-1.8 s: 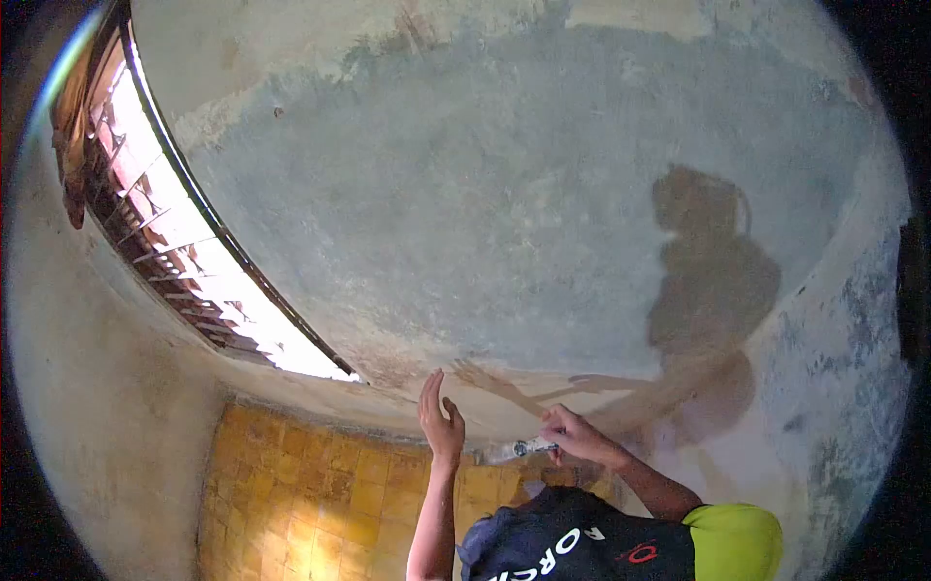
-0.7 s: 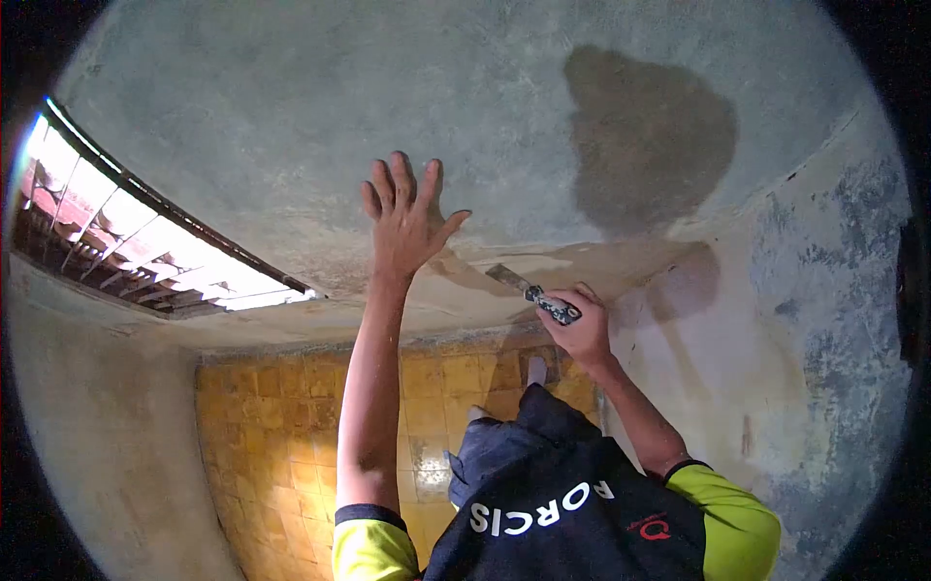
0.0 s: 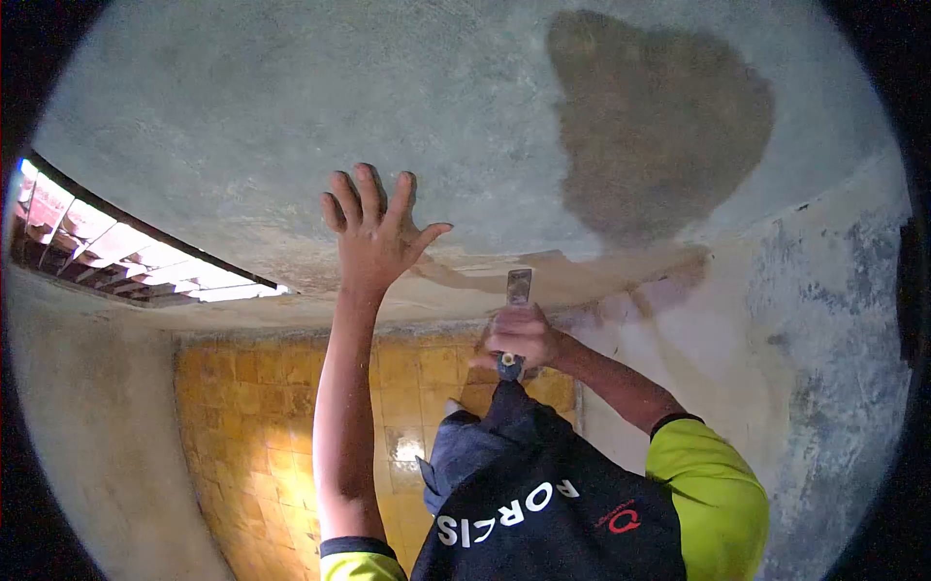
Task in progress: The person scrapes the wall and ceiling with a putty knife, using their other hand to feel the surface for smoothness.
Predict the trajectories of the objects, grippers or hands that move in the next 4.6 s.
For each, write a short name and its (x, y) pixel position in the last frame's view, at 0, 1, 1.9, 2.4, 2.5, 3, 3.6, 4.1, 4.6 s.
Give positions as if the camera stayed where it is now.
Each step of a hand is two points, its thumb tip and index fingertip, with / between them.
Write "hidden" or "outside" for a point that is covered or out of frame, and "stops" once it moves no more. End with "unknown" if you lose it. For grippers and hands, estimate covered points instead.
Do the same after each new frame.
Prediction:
putty knife with paint-flecked black handle: (515, 320) (502, 311) (520, 293) (521, 293) (523, 305) (525, 310) (530, 315) (520, 308) (513, 310)
left hand: (443, 225)/(404, 171) (443, 229)/(397, 171) (440, 230)/(390, 177) (438, 231)/(387, 177) (436, 231)/(385, 177) (436, 231)/(393, 170) (436, 231)/(385, 178) (435, 228)/(383, 171) (443, 230)/(396, 173)
right hand: (480, 353)/(500, 343) (473, 336)/(495, 334) (503, 324)/(511, 323) (502, 329)/(514, 326) (500, 339)/(515, 335) (504, 360)/(517, 349) (504, 366)/(526, 351) (491, 342)/(509, 334) (486, 355)/(502, 348)

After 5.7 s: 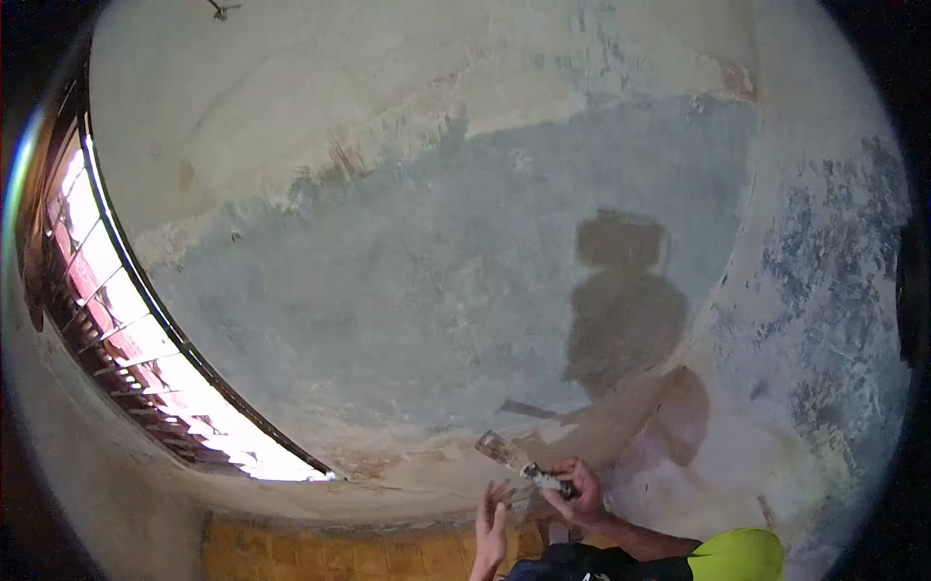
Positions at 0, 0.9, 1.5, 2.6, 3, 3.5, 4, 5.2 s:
putty knife with paint-flecked black handle: (525, 468) (520, 217) (521, 146) (507, 141) (512, 146) (517, 135) (518, 115) (515, 84)
left hand: (508, 504)/(493, 485) (534, 221)/(514, 216) (548, 147)/(547, 167) (526, 139)/(528, 161) (536, 147)/(536, 169) (544, 133)/(541, 154) (544, 115)/(544, 138) (543, 77)/(548, 105)
right hand: (546, 494)/(558, 477) (523, 147)/(523, 176) (511, 66)/(524, 112) (504, 63)/(510, 107) (506, 61)/(506, 100) (506, 60)/(503, 91) (506, 38)/(501, 75) (502, 17)/(496, 45)

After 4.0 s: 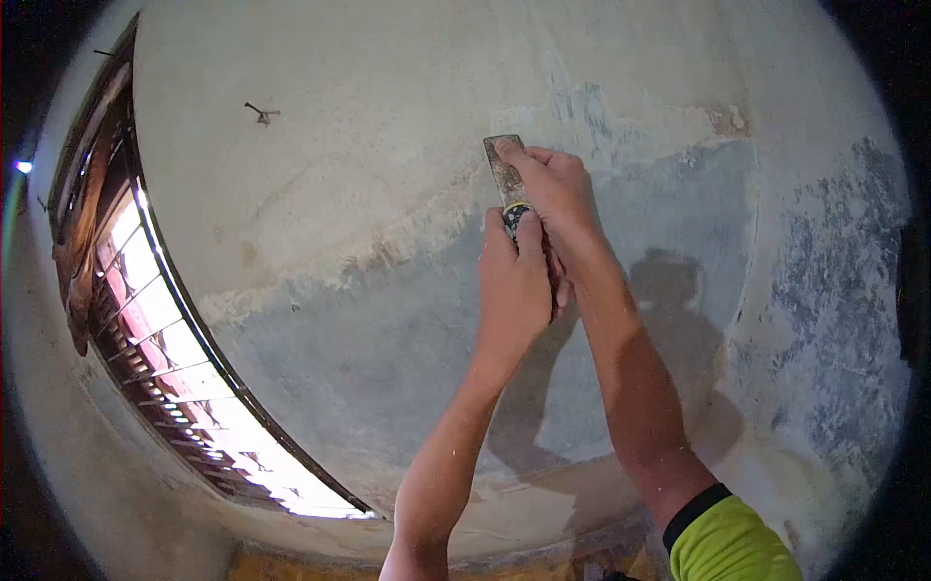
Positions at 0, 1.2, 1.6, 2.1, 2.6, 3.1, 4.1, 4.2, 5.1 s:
putty knife with paint-flecked black handle: (516, 214) (512, 187) (519, 201) (515, 182) (522, 205) (514, 223) (503, 207) (503, 206) (510, 219)
left hand: (534, 216)/(536, 233) (529, 187)/(536, 208) (536, 201)/(541, 223) (528, 183)/(536, 201) (538, 203)/(545, 227) (530, 226)/(539, 242) (515, 209)/(525, 229) (513, 205)/(524, 228) (523, 218)/(531, 244)
right hand: (503, 142)/(504, 174) (497, 122)/(497, 145) (504, 137)/(507, 161) (499, 121)/(498, 141) (510, 134)/(509, 156) (498, 160)/(505, 188) (490, 142)/(493, 168) (491, 141)/(492, 165) (498, 152)/(499, 172)

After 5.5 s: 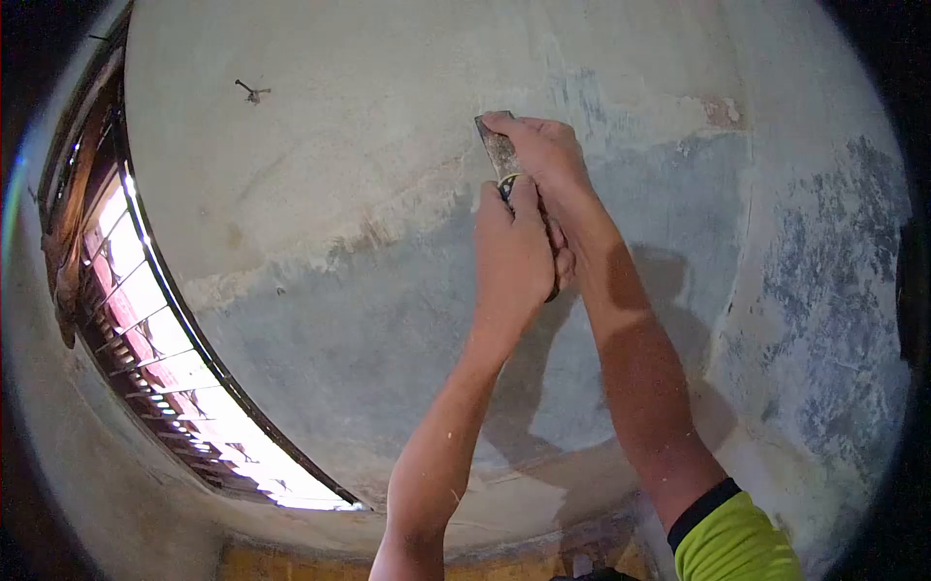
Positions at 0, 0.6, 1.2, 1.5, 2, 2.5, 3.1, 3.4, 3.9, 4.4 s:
putty knife with paint-flecked black handle: (509, 183) (499, 192) (500, 206) (504, 199) (501, 165) (507, 194) (493, 161) (493, 214) (498, 435) (549, 389)
left hand: (526, 181)/(533, 205) (514, 193)/(516, 218) (512, 199)/(516, 223) (522, 195)/(527, 226) (519, 157)/(528, 187) (521, 189)/(528, 218) (508, 150)/(528, 182) (505, 208)/(516, 235) (502, 443)/(509, 447) (507, 437)/(500, 411)
right hand: (491, 114)/(492, 141) (488, 126)/(492, 150) (484, 131)/(491, 161) (490, 133)/(495, 156) (484, 97)/(488, 124) (487, 130)/(491, 149) (475, 98)/(482, 125) (482, 141)/(489, 167) (512, 482)/(516, 451) (557, 417)/(573, 391)

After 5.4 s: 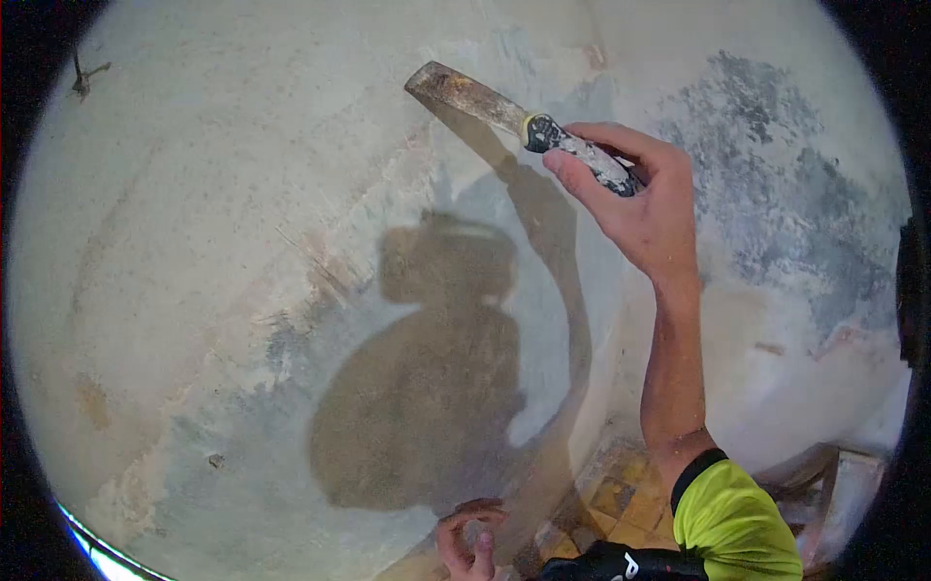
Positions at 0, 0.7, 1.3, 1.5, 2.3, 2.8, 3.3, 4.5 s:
putty knife with paint-flecked black handle: (529, 129) (489, 158) (499, 127) (523, 245) (583, 369) (519, 153) (518, 187) (519, 170)
left hand: (491, 532)/(476, 510) (473, 545)/(469, 524) (471, 554)/(468, 534) (482, 559)/(474, 537) (585, 394)/(591, 386) (572, 167)/(589, 195) (562, 198)/(576, 226) (563, 182)/(577, 211)
right hand: (564, 165)/(579, 147) (512, 204)/(465, 122) (521, 173)/(470, 88) (516, 272)/(519, 197) (571, 317)/(562, 335) (463, 93)/(464, 125) (464, 117)/(466, 152) (455, 99)/(460, 139)

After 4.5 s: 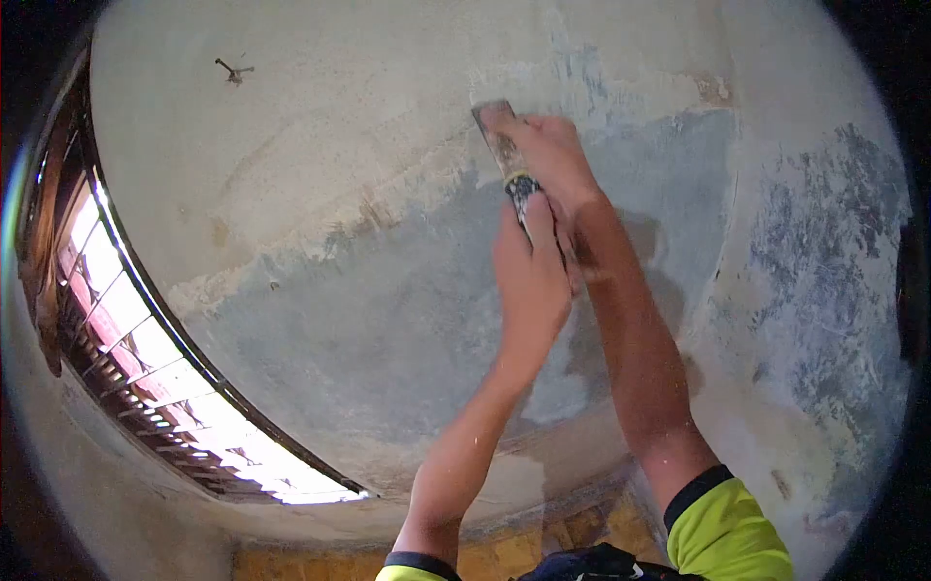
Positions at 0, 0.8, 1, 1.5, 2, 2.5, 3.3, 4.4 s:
putty knife with paint-flecked black handle: (518, 180) (515, 178) (510, 162) (505, 152) (482, 137) (531, 529) (542, 416) (513, 221)
left hand: (534, 198)/(550, 226) (532, 195)/(548, 222) (536, 178)/(538, 197) (527, 159)/(540, 187) (503, 149)/(523, 186) (533, 532)/(539, 525) (552, 417)/(558, 415) (526, 221)/(542, 251)
right hand: (489, 114)/(496, 144) (485, 109)/(493, 131) (481, 105)/(487, 127) (479, 81)/(487, 112) (469, 65)/(485, 110) (547, 530)/(546, 522) (569, 451)/(558, 426) (482, 152)/(489, 182)

